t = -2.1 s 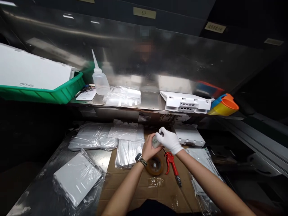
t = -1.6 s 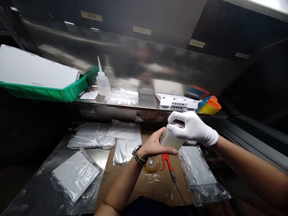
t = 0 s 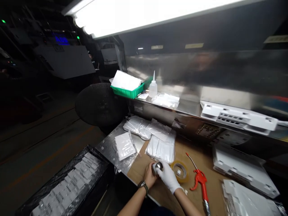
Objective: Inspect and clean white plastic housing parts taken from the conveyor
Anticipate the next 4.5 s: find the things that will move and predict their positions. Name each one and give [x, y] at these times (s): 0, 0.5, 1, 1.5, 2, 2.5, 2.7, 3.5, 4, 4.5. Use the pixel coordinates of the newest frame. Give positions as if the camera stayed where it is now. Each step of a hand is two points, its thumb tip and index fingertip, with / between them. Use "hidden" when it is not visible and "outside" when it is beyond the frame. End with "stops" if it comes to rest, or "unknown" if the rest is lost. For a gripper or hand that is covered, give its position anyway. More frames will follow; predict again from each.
translucent squeeze bottle: [153, 89] [153, 89] [148, 85] [158, 155] [150, 192] [153, 176] [153, 167] [140, 174] [146, 171] [148, 165]
long pointed nozzle cap: [154, 77] [154, 77] [147, 72] [167, 140] [161, 159] [159, 149] [163, 150] [169, 186] [172, 188] [172, 188]
left hand: [159, 175]/[157, 163] [150, 109]/[145, 103] [154, 86]/[146, 80] [165, 162]/[158, 144] [149, 185]/[165, 183] [160, 181]/[158, 161] [162, 177]/[156, 158] [145, 179]/[141, 167] [149, 177]/[146, 163] [147, 171]/[149, 161]
right hand: [159, 168]/[157, 160] [162, 168]/[162, 156] [191, 157]/[189, 152] [154, 138]/[163, 142] [149, 167]/[153, 164] [156, 163]/[157, 155] [156, 160]/[157, 153] [168, 188]/[168, 183] [157, 170]/[156, 159] [161, 168]/[159, 161]

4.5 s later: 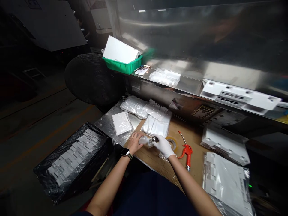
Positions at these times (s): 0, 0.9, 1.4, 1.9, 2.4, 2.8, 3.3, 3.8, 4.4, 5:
translucent squeeze bottle: [143, 140] [146, 139] [147, 138] [148, 138] [148, 138] [149, 138] [149, 138] [148, 137] [142, 146] [138, 149]
left hand: [141, 144]/[144, 136] [142, 141]/[147, 135] [142, 139]/[148, 135] [143, 138]/[149, 135] [149, 136]/[152, 136] [151, 137]/[154, 138] [151, 138]/[155, 140] [148, 138]/[153, 139] [144, 145]/[140, 140] [136, 145]/[138, 141]
right hand: [154, 142]/[153, 137] [156, 142]/[154, 136] [155, 142]/[153, 136] [155, 141]/[153, 137] [156, 142]/[153, 136] [156, 143]/[153, 136] [156, 143]/[154, 135] [156, 142]/[155, 135] [150, 144]/[148, 138] [159, 159]/[157, 156]

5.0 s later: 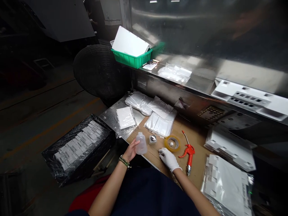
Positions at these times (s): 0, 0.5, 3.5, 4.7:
small pump dispenser bottle with metal top: [152, 140] [152, 140] [152, 140] [182, 122]
translucent squeeze bottle: [141, 144] [151, 159] [163, 57] [163, 57]
long pointed nozzle cap: [161, 152] [165, 142] [167, 37] [167, 37]
left hand: [139, 140]/[141, 137] [151, 146]/[162, 156] [157, 68]/[152, 61] [186, 132]/[182, 111]
right hand: [160, 156]/[158, 153] [164, 149]/[163, 142] [171, 152]/[169, 151] [195, 121]/[184, 115]

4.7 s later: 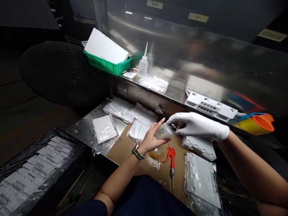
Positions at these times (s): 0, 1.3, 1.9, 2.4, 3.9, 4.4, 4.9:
small pump dispenser bottle with metal top: [165, 131] [183, 148] [171, 136] [172, 143] [163, 134] [161, 133] [160, 133]
left hand: [170, 141]/[164, 120] [174, 147]/[187, 146] [174, 148]/[173, 134] [170, 154]/[178, 142] [148, 142]/[142, 133] [127, 156]/[122, 153] [128, 153]/[124, 149]
right hand: [177, 131]/[167, 125] [184, 144]/[181, 138] [175, 140]/[171, 121] [174, 140]/[172, 137] [162, 135]/[165, 131] [160, 134]/[163, 131] [159, 132]/[161, 131]

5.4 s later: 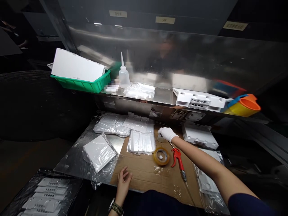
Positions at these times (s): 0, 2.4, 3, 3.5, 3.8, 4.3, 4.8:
white plastic housing panel: hidden hidden [199, 160] [189, 160] [178, 148] [177, 152] [174, 154]
left hand: [131, 172]/[127, 168] [203, 142]/[230, 160] [167, 141]/[182, 142] [157, 145]/[170, 144] [156, 156]/[158, 140] [152, 166]/[151, 143] [155, 152]/[151, 148]

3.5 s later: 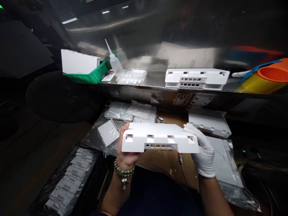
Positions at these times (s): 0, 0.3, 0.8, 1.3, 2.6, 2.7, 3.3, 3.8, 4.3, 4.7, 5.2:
white plastic housing panel: [160, 138] [152, 127] [150, 131] [151, 133] [152, 140] [150, 139] [129, 136] [120, 134] stops
small white cleaning wipe: hidden hidden hidden hidden hidden hidden [156, 139] [165, 122] [160, 119] stops
left hand: [130, 124]/[142, 124] [121, 130]/[133, 120] [117, 137]/[128, 122] [129, 130]/[130, 127] [133, 142]/[135, 139] [124, 140]/[129, 134] [116, 145]/[117, 137] [105, 142]/[109, 136] [103, 145]/[108, 137] [105, 143]/[109, 136] [105, 143]/[110, 135]
right hand: [187, 136]/[186, 129] [193, 136]/[184, 131] [183, 145]/[181, 137] [178, 142]/[176, 135] [178, 142]/[178, 137] [176, 141]/[175, 137] [155, 138]/[156, 139] [165, 121]/[165, 120] [158, 122]/[161, 119] [159, 120]/[164, 116] [158, 121]/[161, 118]

